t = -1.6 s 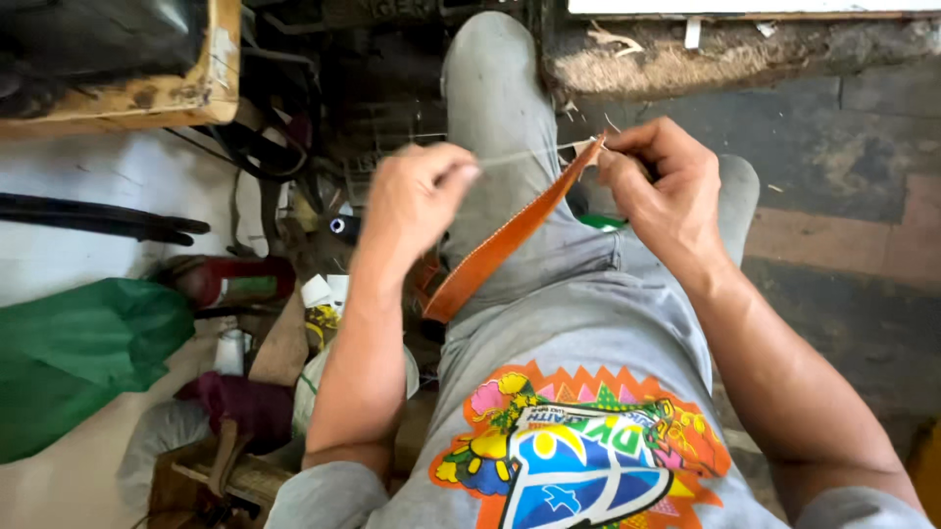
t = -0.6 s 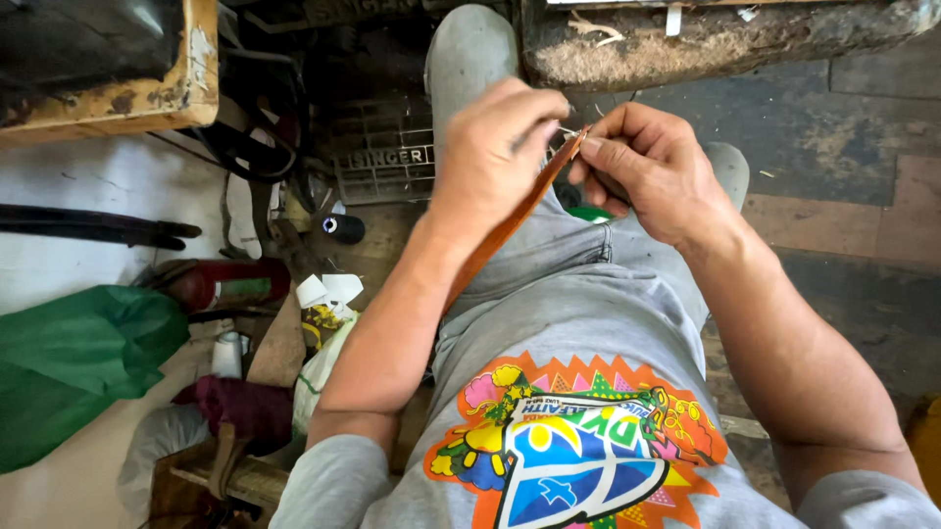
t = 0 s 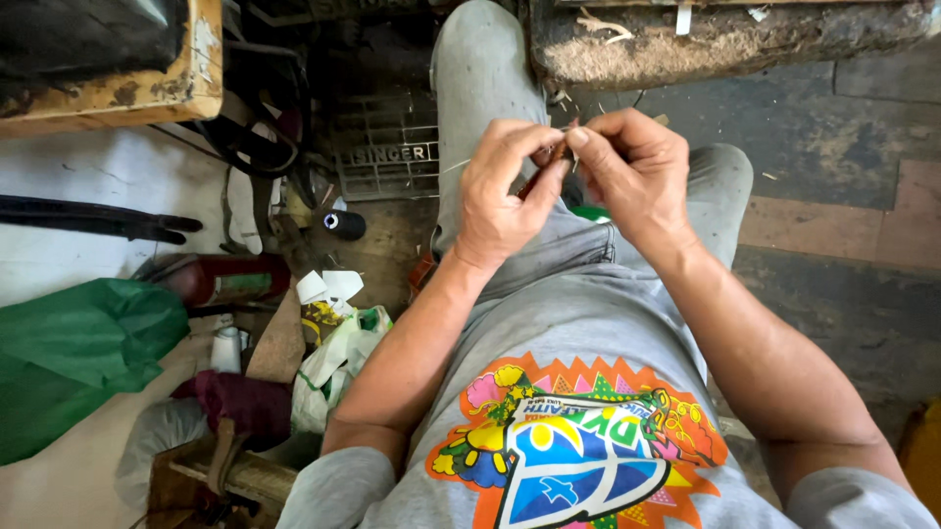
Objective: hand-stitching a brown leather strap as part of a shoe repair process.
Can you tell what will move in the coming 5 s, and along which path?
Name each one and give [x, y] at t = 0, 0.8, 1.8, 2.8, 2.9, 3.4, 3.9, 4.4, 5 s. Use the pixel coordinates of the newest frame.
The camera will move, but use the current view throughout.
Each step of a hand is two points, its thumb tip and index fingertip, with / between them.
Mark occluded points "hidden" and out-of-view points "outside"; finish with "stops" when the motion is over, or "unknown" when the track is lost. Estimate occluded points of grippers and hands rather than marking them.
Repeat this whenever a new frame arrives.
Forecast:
brown leather strap: [547, 156] [546, 133] [547, 137] [489, 223] [484, 249] [481, 264] [545, 145] stops
white stitching thread: [570, 159] [571, 141] [560, 139] [534, 138] [527, 172] [567, 137] [560, 144] stops
dark-handled stitching awl: hidden [604, 167] [611, 156] [607, 143] [601, 160] [595, 163] [589, 165] stops
left hand: [564, 154]/[558, 128] [547, 144]/[535, 124] [553, 146]/[541, 128] [516, 174]/[522, 183] [514, 177]/[529, 181] [549, 147]/[567, 153] [540, 152]/[534, 135] [542, 148]/[538, 127] [543, 150]/[542, 123]
right hand: [577, 131]/[580, 141] [600, 167]/[601, 155] [574, 147]/[575, 142] [571, 142]/[572, 137] [568, 139]/[572, 139] [573, 143]/[568, 151] [550, 168]/[552, 166] [561, 168]/[550, 153] [562, 154]/[552, 139]

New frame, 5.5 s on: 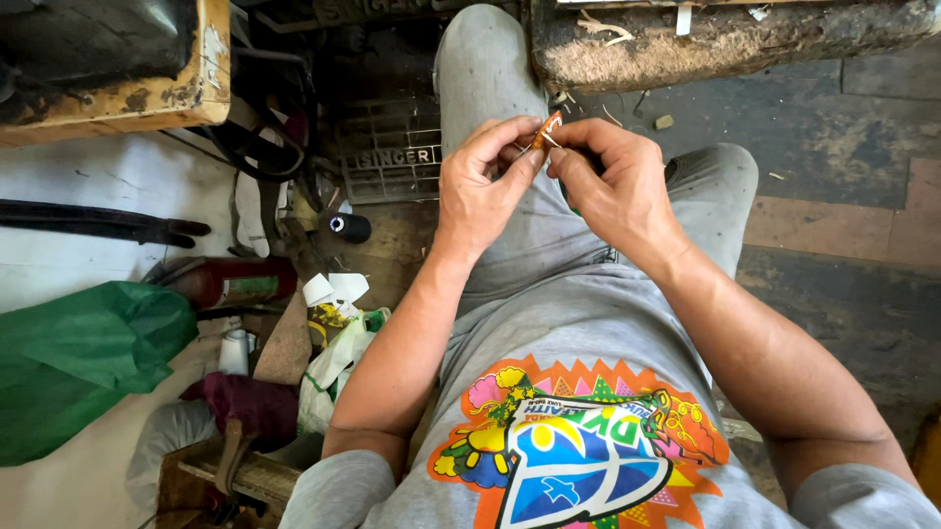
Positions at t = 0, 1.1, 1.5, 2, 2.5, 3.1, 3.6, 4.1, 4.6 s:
brown leather strap: [544, 135] [546, 148] [479, 262] [501, 232] [546, 150] [548, 144] [540, 141] stops
white stitching thread: [551, 141] [553, 140] [547, 176] [555, 131] hidden hidden [536, 168] [563, 144] [562, 155]
dark-handled stitching awl: [585, 159] [577, 160] [599, 156] [597, 159] [596, 161] [608, 169] [574, 199] [587, 196] [579, 173]
left hand: [542, 149]/[538, 119] [551, 159]/[555, 123] [539, 187]/[543, 186] [540, 132]/[559, 128] [549, 161]/[551, 137] [544, 145]/[545, 129] [531, 147]/[522, 131] [536, 149]/[526, 136] [536, 151]/[525, 138]
right hand: [563, 155]/[547, 141] [564, 147]/[559, 136] [571, 141]/[579, 132] [560, 146]/[558, 152] [557, 142]/[558, 141] [561, 156]/[559, 149] [535, 195]/[537, 184] [578, 160]/[582, 149] [565, 172]/[556, 147]

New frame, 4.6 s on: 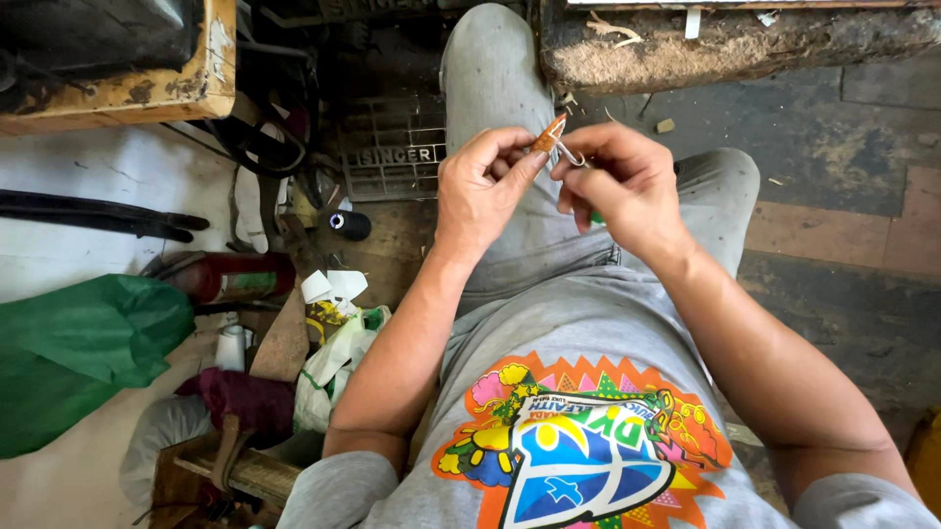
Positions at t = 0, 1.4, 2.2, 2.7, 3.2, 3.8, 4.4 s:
brown leather strap: [547, 140] [556, 138] [487, 235] [526, 192] [522, 200] [559, 128] [544, 129]
white stitching thread: [569, 156] [553, 150] [494, 134] [553, 126] [560, 121] [554, 154] [554, 154]
dark-handled stitching awl: [585, 173] [588, 159] [604, 148] [626, 129] hidden hidden [590, 170]
left hand: [543, 151]/[533, 137] [550, 160]/[559, 126] [448, 128]/[446, 113] [539, 145]/[542, 142] [540, 120]/[558, 114] [550, 155]/[550, 137] [541, 141]/[538, 121]
right hand: [572, 173]/[563, 148] [571, 152]/[560, 148] [551, 157]/[563, 123] [583, 128]/[585, 130] [578, 136]/[579, 141] [559, 136]/[563, 132] [556, 168]/[550, 158]

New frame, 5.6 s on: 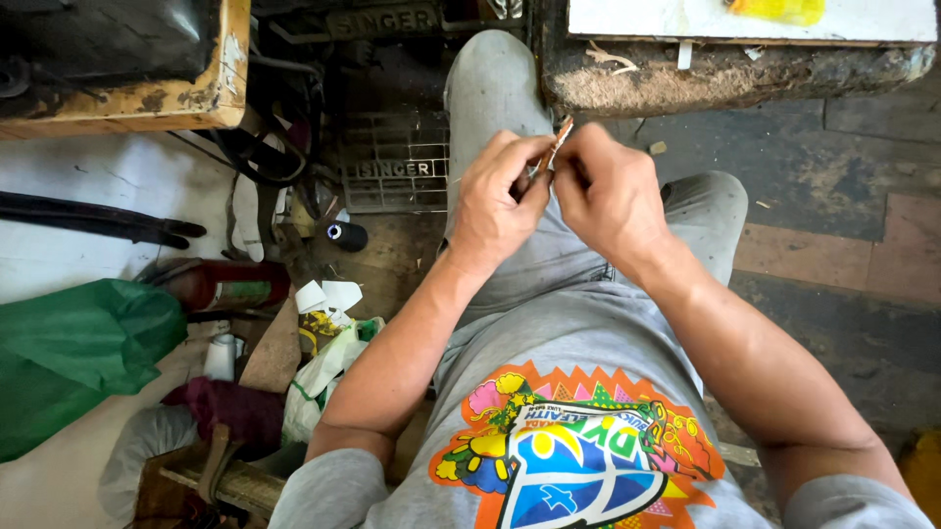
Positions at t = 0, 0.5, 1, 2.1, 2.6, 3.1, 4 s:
brown leather strap: [553, 147] [480, 258] [474, 274] [543, 153] [538, 155] [542, 152] [548, 147]
dark-handled stitching awl: [578, 173] [597, 169] hidden [583, 187] [580, 177] [581, 168] [568, 175]
left hand: [547, 169]/[555, 136] [533, 192]/[540, 185] [543, 158]/[556, 163] [534, 165]/[537, 142] [532, 162]/[536, 140] [537, 165]/[541, 140] [538, 168]/[547, 142]
right hand: [565, 157]/[561, 153] [559, 154]/[567, 148] [562, 159]/[559, 162] [554, 194]/[549, 181] [554, 172]/[540, 161] [554, 162]/[542, 156] [554, 163]/[556, 154]

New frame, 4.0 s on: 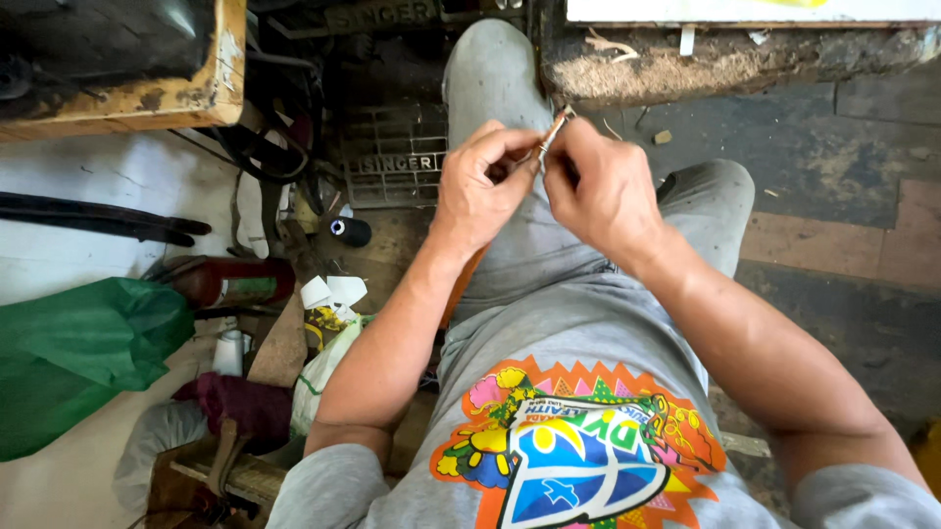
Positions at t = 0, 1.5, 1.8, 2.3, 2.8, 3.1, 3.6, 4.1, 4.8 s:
brown leather strap: [547, 141] [531, 148] [536, 153] [536, 154] [483, 234] [493, 235] [535, 172] [553, 145] [559, 145]
dark-handled stitching awl: [568, 169] hidden [582, 154] [573, 156] [600, 155] [608, 157] hidden hidden hidden
left hand: [537, 162]/[545, 136] [532, 169]/[528, 131] [534, 169]/[540, 133] [539, 170]/[553, 140] [517, 181]/[516, 181] [522, 169]/[535, 161] [521, 160]/[543, 169] [543, 139]/[571, 111] [546, 143]/[565, 137]
right hand: [553, 158]/[554, 148] [542, 153]/[538, 145] [556, 157]/[544, 151] [556, 152]/[547, 148] [559, 160]/[574, 146] [565, 149]/[564, 156] [571, 134]/[568, 139] [564, 138]/[572, 145] [566, 144]/[571, 148]

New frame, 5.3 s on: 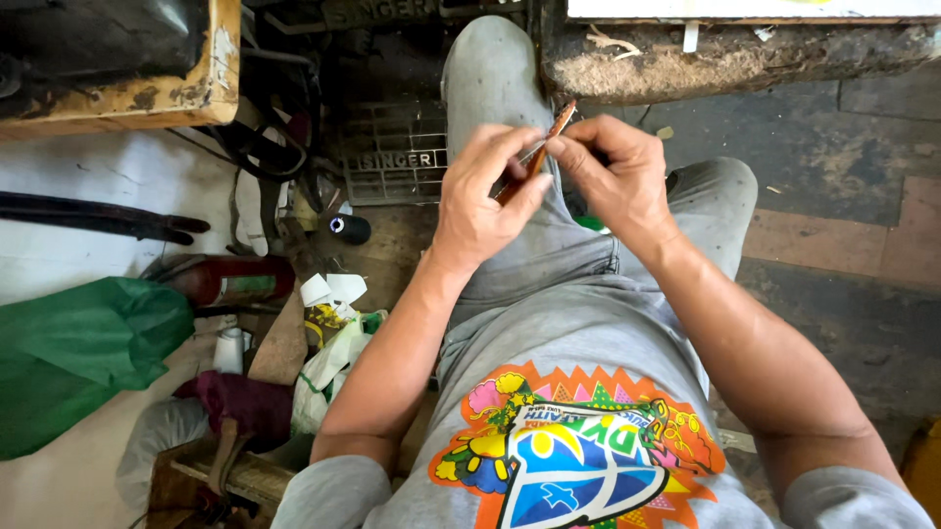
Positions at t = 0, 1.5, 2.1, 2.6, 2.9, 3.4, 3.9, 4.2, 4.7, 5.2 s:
brown leather strap: [538, 159] [536, 136] [538, 142] [478, 244] [483, 231] [508, 209] [539, 137] [530, 138] stops
white stitching thread: [529, 153] [549, 150] [547, 139] [525, 168] [525, 148] [532, 147] [532, 170] [546, 153] stops
dark-handled stitching awl: [597, 154] [581, 163] [583, 162] [584, 162] [580, 172] [574, 188] [569, 205] [587, 190] [588, 177] [585, 194]
left hand: [537, 158]/[542, 136] [527, 152]/[528, 126] [538, 161]/[548, 120] [513, 182]/[518, 182] [513, 160]/[528, 146] [520, 155]/[529, 163] [528, 151]/[523, 131] stops
right hand: [552, 138]/[558, 143] [548, 162]/[561, 149] [556, 151]/[561, 142] [552, 150]/[558, 147] [554, 148]/[557, 158] [546, 148]/[547, 152] [530, 192]/[538, 193] [569, 190]/[560, 179] [553, 173]/[566, 154] [558, 186]/[565, 177]

